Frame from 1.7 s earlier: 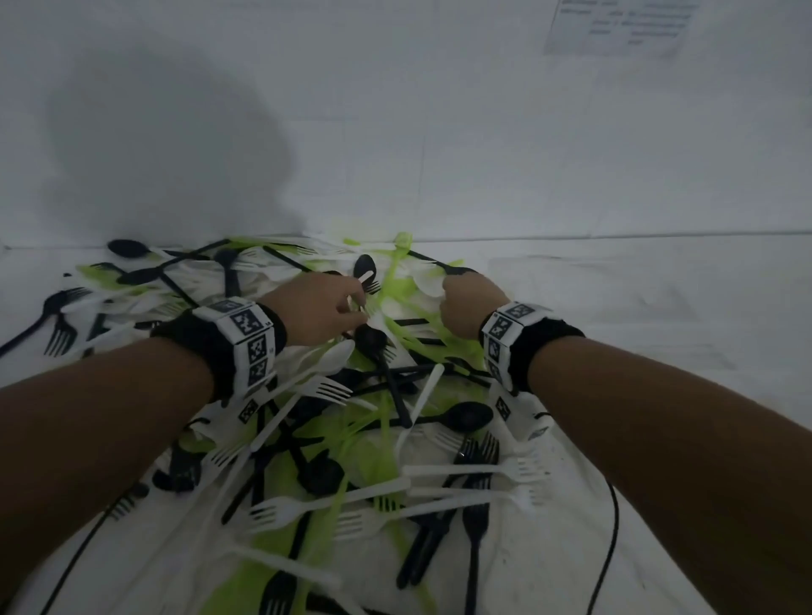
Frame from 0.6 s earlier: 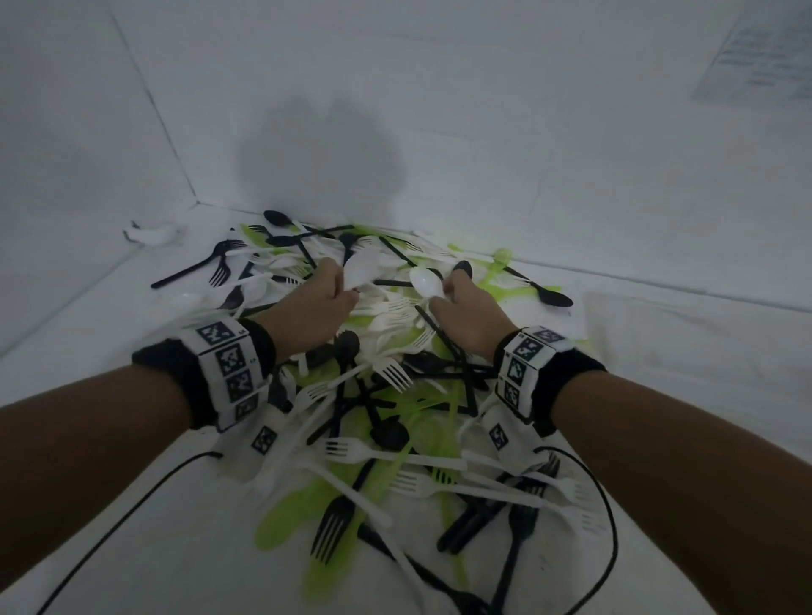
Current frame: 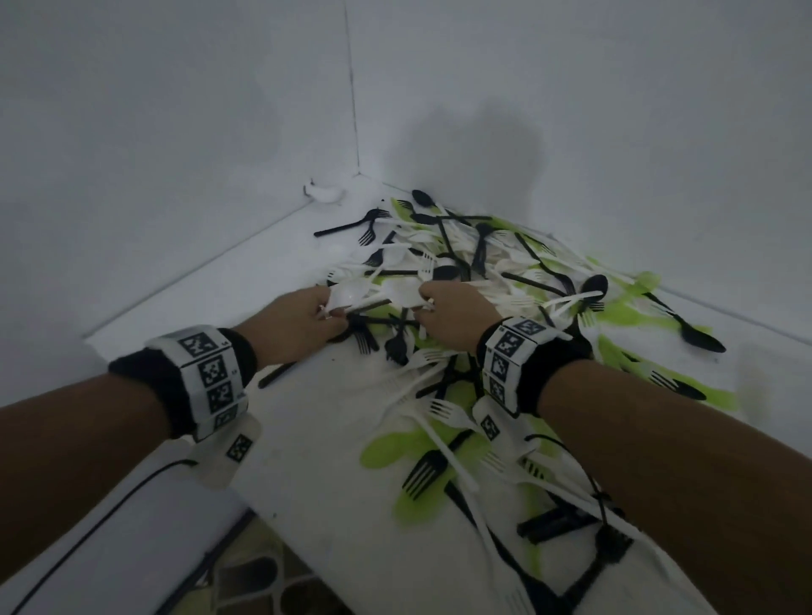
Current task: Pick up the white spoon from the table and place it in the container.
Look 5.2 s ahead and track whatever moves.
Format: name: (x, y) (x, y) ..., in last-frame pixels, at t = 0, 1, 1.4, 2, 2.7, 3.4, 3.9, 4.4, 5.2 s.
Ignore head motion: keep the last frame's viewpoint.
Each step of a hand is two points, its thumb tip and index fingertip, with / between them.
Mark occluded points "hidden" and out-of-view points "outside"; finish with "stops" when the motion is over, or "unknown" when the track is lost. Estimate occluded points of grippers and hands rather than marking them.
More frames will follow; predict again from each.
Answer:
bunch of white plastic spoons: (345, 295) (321, 251) (371, 247) (367, 240) (391, 274) (415, 269) (428, 346) (513, 372) (494, 382)
bunch of white plastic spoons: (405, 293) (404, 268) (389, 287) (435, 264) (452, 255) (510, 317) (578, 362) (638, 380) (655, 374)
left hand: (347, 316)/(344, 323) (319, 263)/(291, 262) (372, 259)/(348, 259) (359, 250)/(347, 251) (387, 283)/(364, 279) (400, 274)/(392, 279) (421, 371)/(410, 351) (496, 364)/(481, 358) (473, 373)/(477, 354)
right hand: (416, 305)/(427, 309) (406, 282)/(415, 285) (390, 296)/(391, 304) (444, 280)/(444, 278) (459, 273)/(469, 282) (491, 333)/(514, 345) (551, 390)/(581, 388) (615, 399)/(639, 434) (634, 387)/(646, 402)

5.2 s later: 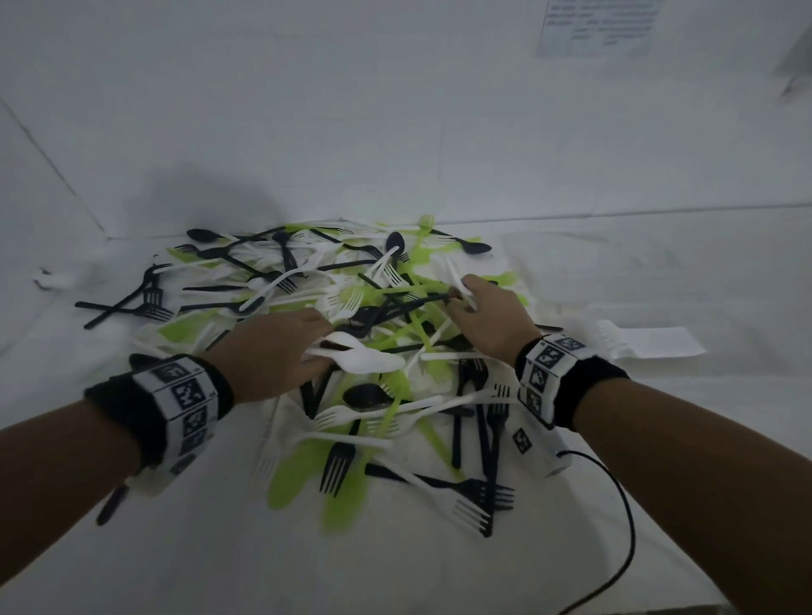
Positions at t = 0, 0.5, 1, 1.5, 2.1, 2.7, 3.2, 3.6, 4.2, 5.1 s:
bunch of white plastic spoons: (357, 358) (413, 385) (400, 330) (370, 298) (300, 255) (314, 301) (225, 273) (141, 291) (182, 304) (123, 254)
bunch of white plastic spoons: (459, 283) (492, 265) (454, 268) (427, 226) (363, 255) (353, 222) (319, 229) (265, 247) (243, 286) (240, 289)
left hand: (333, 360)/(331, 345) (392, 381)/(382, 371) (386, 336)/(380, 334) (343, 301)/(337, 300) (285, 267)/(275, 280) (299, 306)/(295, 312) (223, 284)/(229, 302) (144, 311)/(153, 302) (178, 316)/(155, 318) (132, 283)/(136, 281)
right hand: (453, 300)/(465, 306) (495, 286)/(497, 274) (449, 278)/(454, 285) (435, 242)/(443, 242) (366, 273)/(384, 267) (354, 241)/(365, 240) (324, 240)/(332, 251) (266, 262)/(278, 268) (244, 327)/(268, 305) (248, 320)/(268, 305)

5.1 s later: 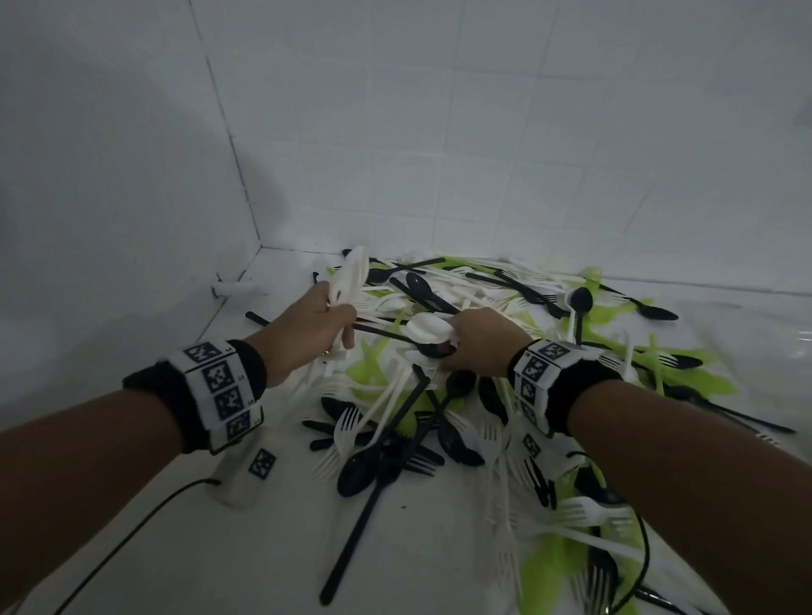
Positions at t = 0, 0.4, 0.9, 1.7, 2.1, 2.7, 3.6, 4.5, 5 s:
bunch of white plastic spoons: (346, 284) (303, 290) (310, 303) (304, 308) (311, 351) (272, 320) (301, 365) (262, 362) (274, 370)
bunch of white plastic spoons: (429, 330) (427, 329) (423, 329) (392, 341) (383, 297) (381, 302) (370, 310) (336, 347) (365, 341)
left hand: (351, 317)/(352, 314) (312, 314)/(312, 315) (320, 327)/(307, 331) (315, 327)/(299, 342) (296, 361)/(296, 366) (291, 348)/(244, 352) (296, 393)/(272, 388) (253, 415)/(264, 417) (286, 400)/(269, 402)
right hand: (437, 365)/(454, 350) (433, 364)/(452, 343) (434, 361)/(451, 346) (404, 360)/(414, 353) (388, 315)/(404, 314) (382, 319)/(403, 329) (385, 329)/(396, 341) (324, 378)/(355, 377) (356, 368)/(379, 339)

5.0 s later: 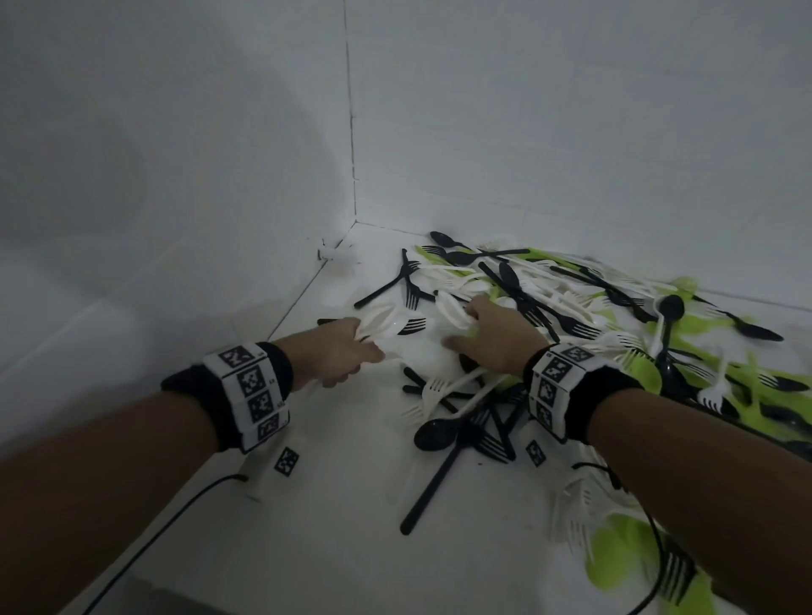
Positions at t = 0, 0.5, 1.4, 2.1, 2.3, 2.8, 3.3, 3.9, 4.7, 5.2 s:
bunch of white plastic spoons: (377, 323) (485, 290) outside (807, 360) (791, 355) (752, 334) (775, 338) (747, 344) (766, 346) (787, 357)
bunch of white plastic spoons: (454, 313) (569, 291) outside outside outside outside outside outside outside outside
left hand: (384, 352)/(369, 351) (488, 318)/(495, 317) outside outside outside (780, 361)/(755, 370) (794, 359)/(781, 371) (771, 373)/(763, 370) (798, 365)/(792, 364) (811, 380)/outside
right hand: (444, 335)/(465, 314) (551, 297)/(545, 293) outside outside outside outside outside (800, 383)/(757, 381) outside/(793, 364) outside/(796, 371)

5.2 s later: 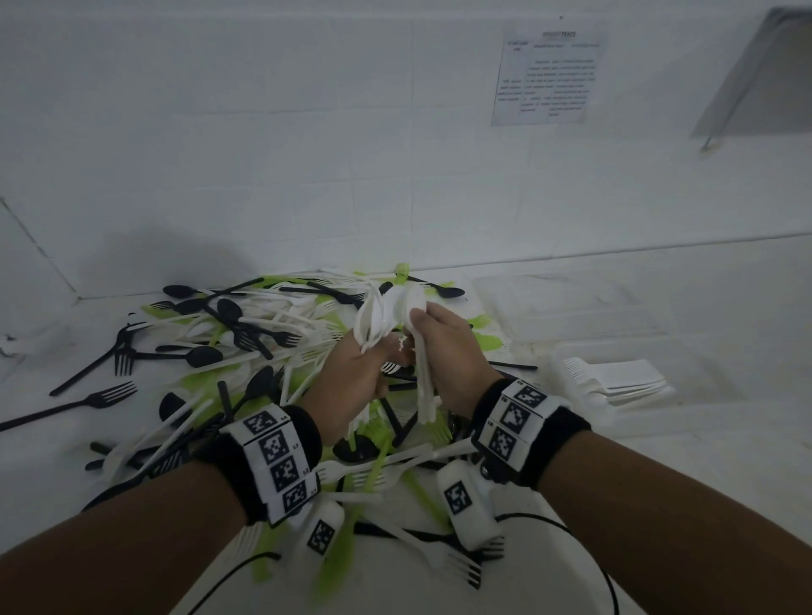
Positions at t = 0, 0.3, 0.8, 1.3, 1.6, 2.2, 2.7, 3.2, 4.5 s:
bunch of white plastic spoons: (373, 321) (367, 324) (374, 322) (369, 324) (376, 325) (384, 339) (390, 347) (358, 330) (380, 337)
bunch of white plastic spoons: (416, 330) (442, 325) (422, 336) (422, 338) (430, 334) (408, 341) (415, 350) (445, 340) (401, 344)
left hand: (390, 333)/(403, 329) (387, 334)/(394, 355) (387, 338)/(392, 335) (378, 337)/(388, 344) (391, 343)/(401, 344) (399, 348)/(403, 370) (402, 375)/(417, 386) (378, 345)/(369, 354) (389, 345)/(401, 348)
right hand: (416, 317)/(399, 326) (446, 310)/(434, 317) (419, 318)/(405, 331) (422, 319)/(410, 330) (429, 317)/(413, 321) (404, 328)/(383, 333) (406, 332)/(390, 338) (447, 323)/(432, 319) (399, 329)/(379, 331)

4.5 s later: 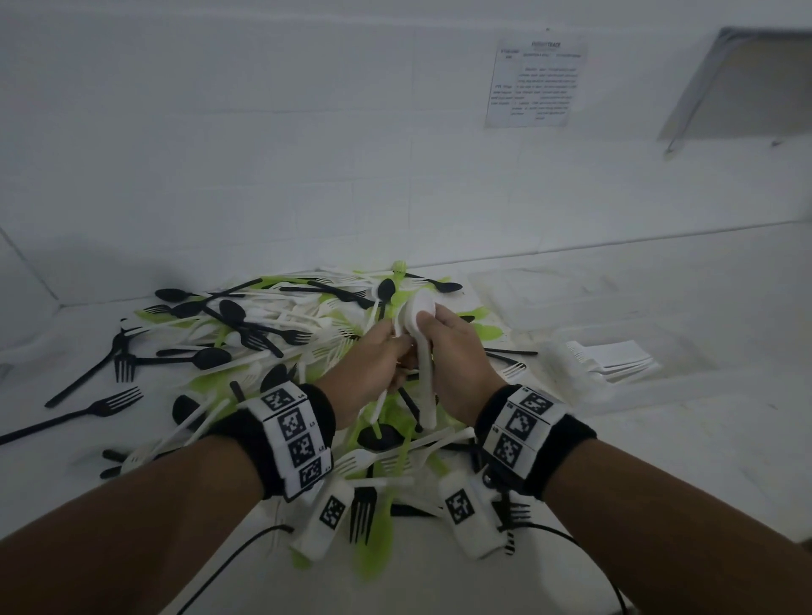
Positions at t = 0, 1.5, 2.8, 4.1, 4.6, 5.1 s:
bunch of white plastic spoons: (422, 332) (526, 332) (617, 365) (602, 361) (616, 358) hidden
left hand: (411, 334)/(421, 337) (521, 335)/(525, 321) (590, 367)/(587, 348) (595, 383)/(589, 349) (593, 353)/(577, 329) (431, 353)/(382, 311)
right hand: (420, 318)/(400, 321) (567, 343)/(549, 326) (639, 365)/(610, 350) (628, 377)/(628, 370) (612, 339)/(619, 344) (459, 335)/(442, 307)

